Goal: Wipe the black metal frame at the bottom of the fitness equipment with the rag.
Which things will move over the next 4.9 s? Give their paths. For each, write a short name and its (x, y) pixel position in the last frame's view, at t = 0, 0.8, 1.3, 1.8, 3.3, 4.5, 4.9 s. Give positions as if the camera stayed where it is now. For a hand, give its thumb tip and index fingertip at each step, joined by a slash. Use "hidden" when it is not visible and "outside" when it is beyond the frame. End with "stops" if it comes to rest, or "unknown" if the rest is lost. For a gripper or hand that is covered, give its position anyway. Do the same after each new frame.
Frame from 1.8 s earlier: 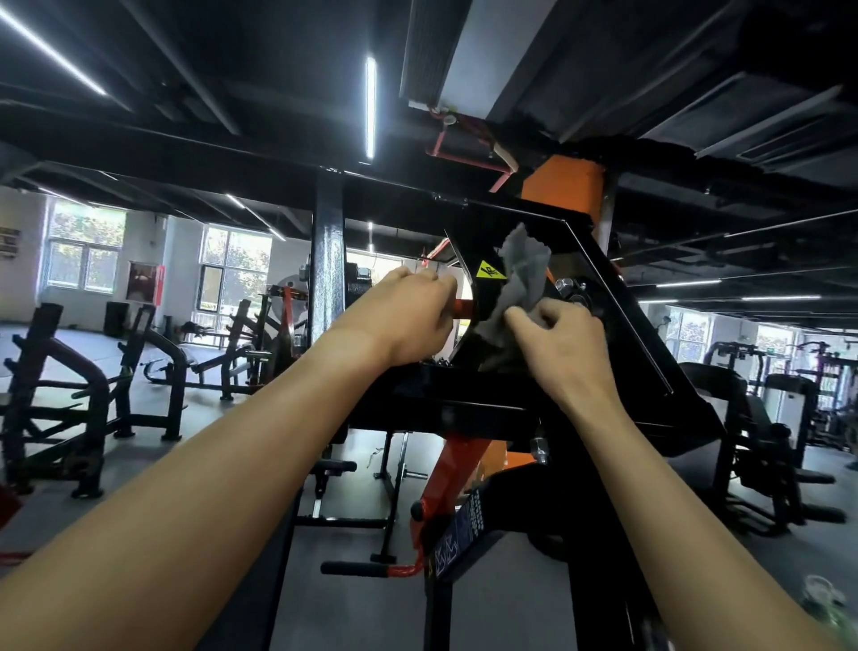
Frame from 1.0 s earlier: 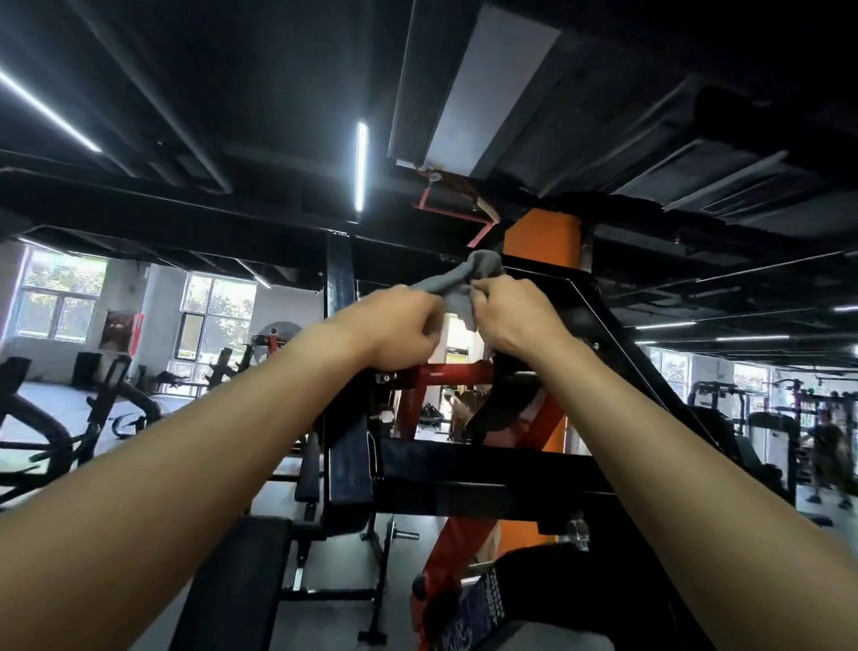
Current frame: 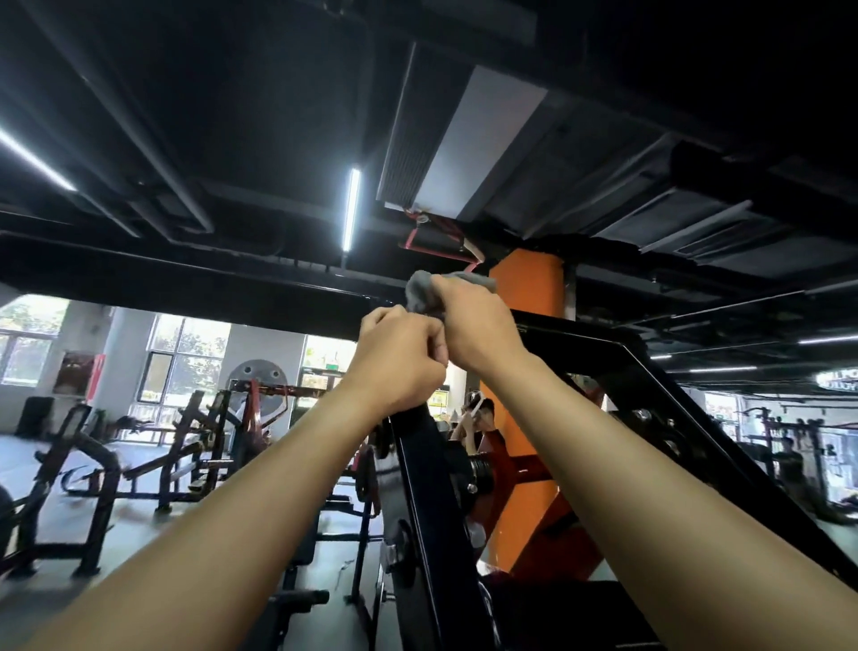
gray rag: (432, 287) (506, 322) (584, 338) (568, 338) (634, 345) (643, 371) (698, 427)
left hand: (425, 357)/(439, 366) (454, 345)/(450, 354) (570, 339)/(541, 331) (560, 361)/(548, 351) (634, 393)/(621, 410) (637, 410)/(626, 422) (655, 438)/(630, 427)
right hand: (432, 320)/(423, 312) (528, 329)/(504, 314) (606, 348)/(583, 328) (589, 350)/(585, 323) (637, 386)/(625, 336) (661, 392)/(664, 373) (727, 450)/(724, 403)

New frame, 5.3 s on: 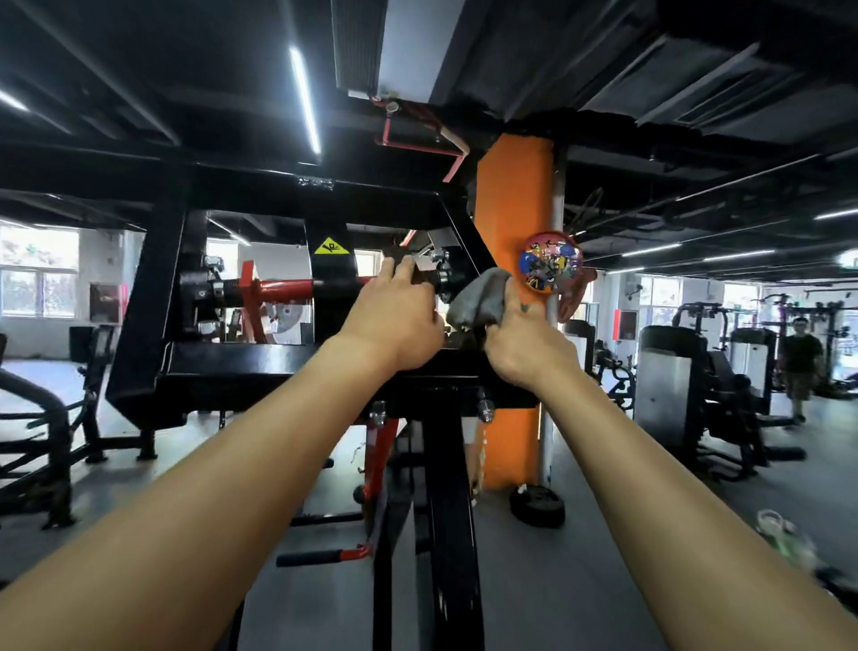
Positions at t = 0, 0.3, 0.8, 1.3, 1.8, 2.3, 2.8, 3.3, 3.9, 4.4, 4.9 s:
gray rag: (480, 301) (520, 335) (451, 330) (439, 336) (459, 381) (472, 441) (452, 474) (429, 417) (424, 423) (429, 504) (442, 584)
left hand: (435, 316)/(427, 302) (419, 356)/(405, 355) (407, 371)/(400, 364) (411, 367)/(396, 373) (422, 426)/(418, 354) (424, 471)/(443, 439) (399, 512)/(389, 504) (441, 441)/(440, 451) (431, 450)/(429, 461) (442, 538)/(436, 522) (444, 621)/(437, 581)
right hand: (493, 325)/(514, 278) (523, 368)/(536, 340) (448, 376)/(454, 380) (450, 361)/(441, 371) (458, 436)/(451, 429) (483, 450)/(473, 410) (484, 479)/(500, 443) (442, 433)/(429, 450) (446, 434)/(445, 447) (462, 521)/(452, 551) (456, 610)/(463, 590)

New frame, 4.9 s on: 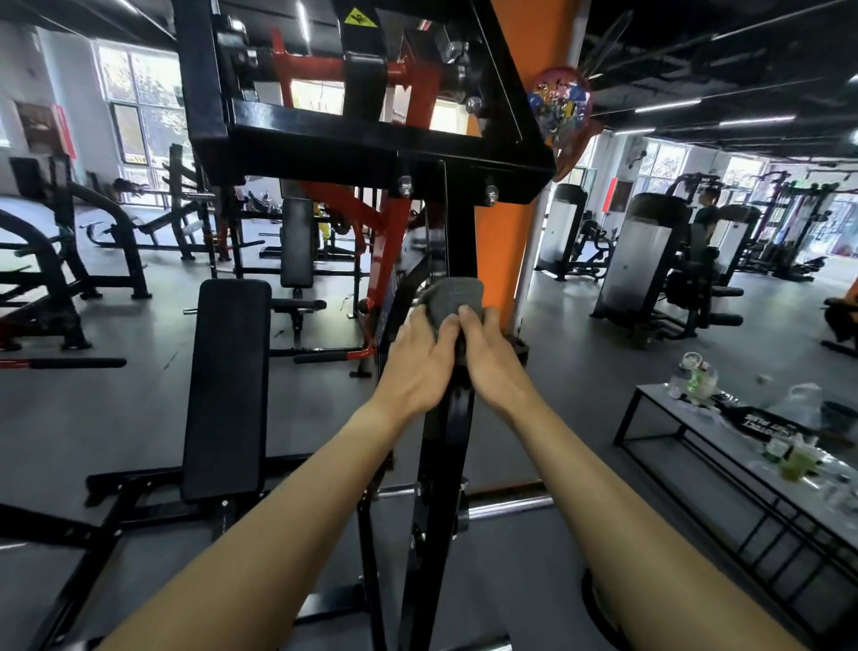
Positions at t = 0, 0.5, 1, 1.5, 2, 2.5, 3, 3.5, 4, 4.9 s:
gray rag: (452, 298) (453, 369) (455, 400) (442, 464) (444, 475) (438, 472) (433, 519) (433, 522) (442, 544) (422, 576)
left hand: (455, 309)/(445, 307) (443, 371)/(448, 372) (428, 378)/(447, 390) (412, 426)/(436, 443) (409, 449)/(426, 470) (414, 460)/(432, 454) (417, 539)/(428, 544) (420, 527)/(431, 527) (432, 544)/(436, 534) (410, 588)/(425, 585)
right hand: (464, 303)/(464, 307) (456, 373)/(456, 371) (436, 403)/(454, 393) (429, 456)/(456, 448) (430, 488)/(457, 468) (424, 478)/(455, 465) (434, 525)/(453, 511) (441, 544)/(454, 545) (455, 548)/(453, 556) (436, 595)/(427, 572)

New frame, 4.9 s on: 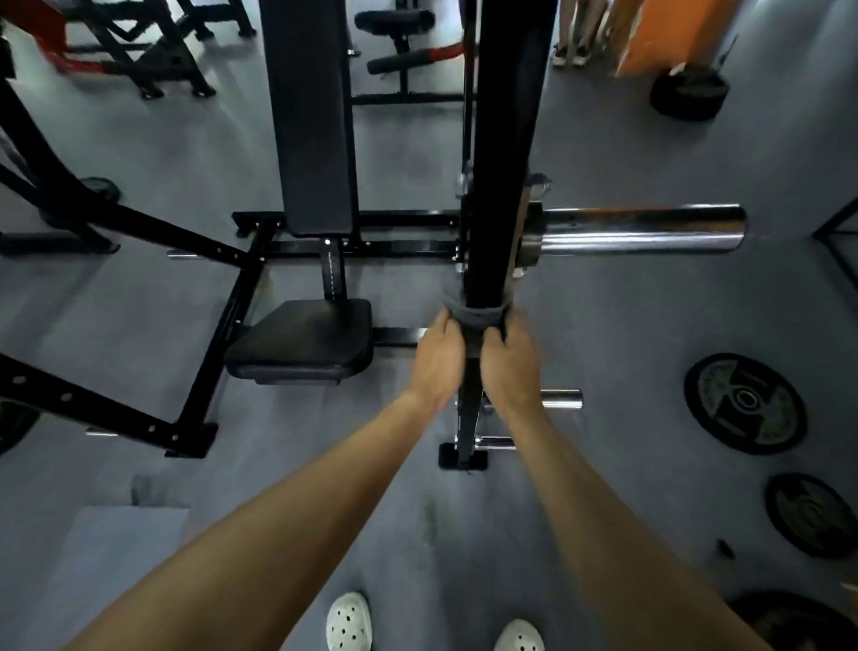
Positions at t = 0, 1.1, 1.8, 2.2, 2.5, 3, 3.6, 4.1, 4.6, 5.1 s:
gray rag: (476, 315) (478, 361) (473, 385) (474, 400) (474, 396) (464, 406) (468, 382) (474, 378) (475, 375) (453, 421)
left hand: (458, 324)/(478, 325) (471, 357)/(478, 336) (461, 395)/(468, 409) (461, 407)/(467, 411) (461, 409)/(468, 417) (446, 409)/(449, 420) (459, 367)/(471, 362) (464, 319)/(496, 332) (462, 334)/(474, 343) (437, 404)/(447, 402)
right hand: (488, 337)/(483, 314) (468, 379)/(478, 362) (496, 390)/(479, 371) (493, 397)/(477, 382) (486, 393)/(476, 371) (481, 401)/(478, 379) (467, 387)/(481, 383) (468, 381)/(489, 370) (470, 375)/(489, 367) (469, 425)/(478, 424)

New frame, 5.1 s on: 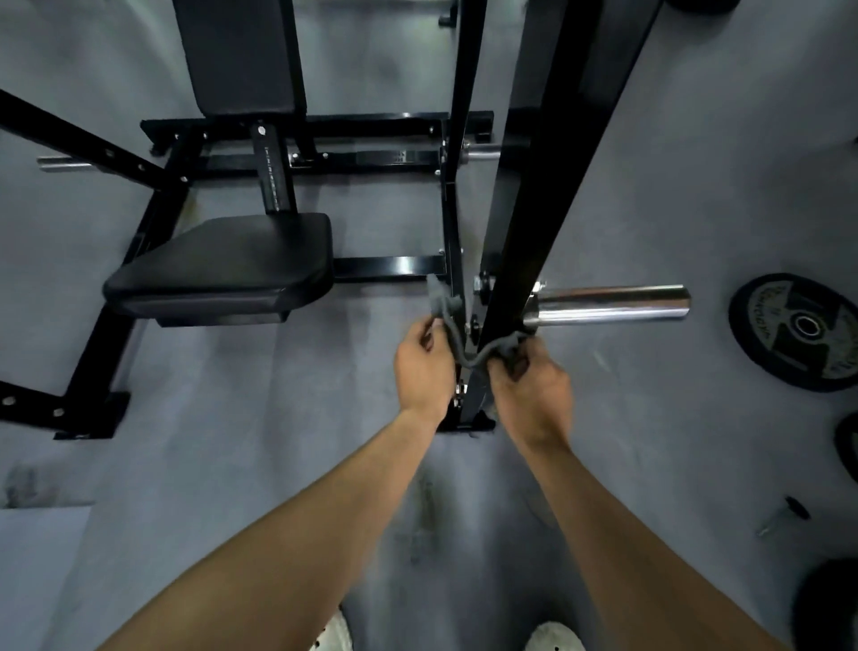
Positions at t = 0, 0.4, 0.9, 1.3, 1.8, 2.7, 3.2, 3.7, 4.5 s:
gray rag: (466, 349) (487, 359) (490, 348) (485, 353) (484, 345) (465, 380) (470, 398) (469, 392) (461, 406)
left hand: (436, 323)/(453, 320) (465, 333)/(485, 340) (463, 323)/(479, 327) (464, 346)/(473, 324) (474, 367)/(479, 351) (473, 393)/(471, 384) (456, 388)/(467, 382) (462, 341)/(473, 349) (453, 375)/(459, 379)
right hand: (496, 353)/(509, 352) (502, 366)/(500, 358) (510, 355)/(498, 348) (503, 346)/(493, 338) (503, 341)/(492, 335) (493, 384)/(483, 377) (495, 391)/(487, 382) (479, 396)/(488, 393) (467, 407)/(477, 414)

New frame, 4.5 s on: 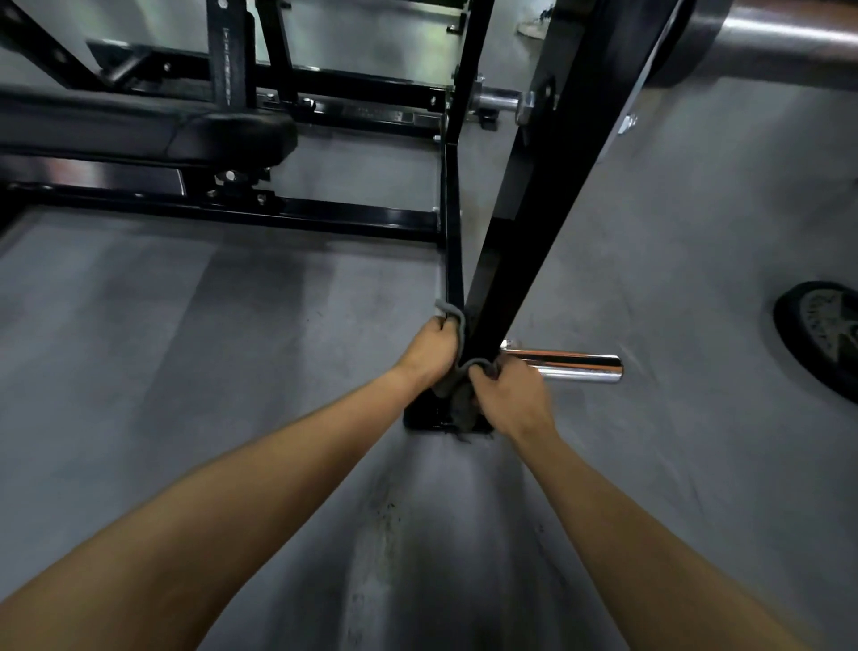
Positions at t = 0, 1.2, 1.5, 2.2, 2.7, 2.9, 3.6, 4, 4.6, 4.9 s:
gray rag: (459, 369) (450, 381) (448, 432) (453, 444) (448, 441) (452, 441) (460, 418) (463, 429) (463, 438) (466, 416)
left hand: (450, 319)/(458, 332) (453, 403)/(448, 412) (415, 409)/(410, 412) (441, 434)/(435, 426) (432, 431)/(422, 408) (440, 443)/(432, 427) (462, 426)/(458, 430) (456, 422)/(457, 411) (453, 422)/(449, 413) (465, 416)/(458, 413)
right hand: (471, 365)/(484, 383) (470, 418)/(472, 436) (458, 420)/(469, 433) (459, 425)/(473, 433) (459, 435)/(470, 440) (459, 439)/(466, 441) (477, 411)/(470, 417) (480, 388)/(464, 388) (478, 404)/(462, 409) (470, 424)/(461, 414)

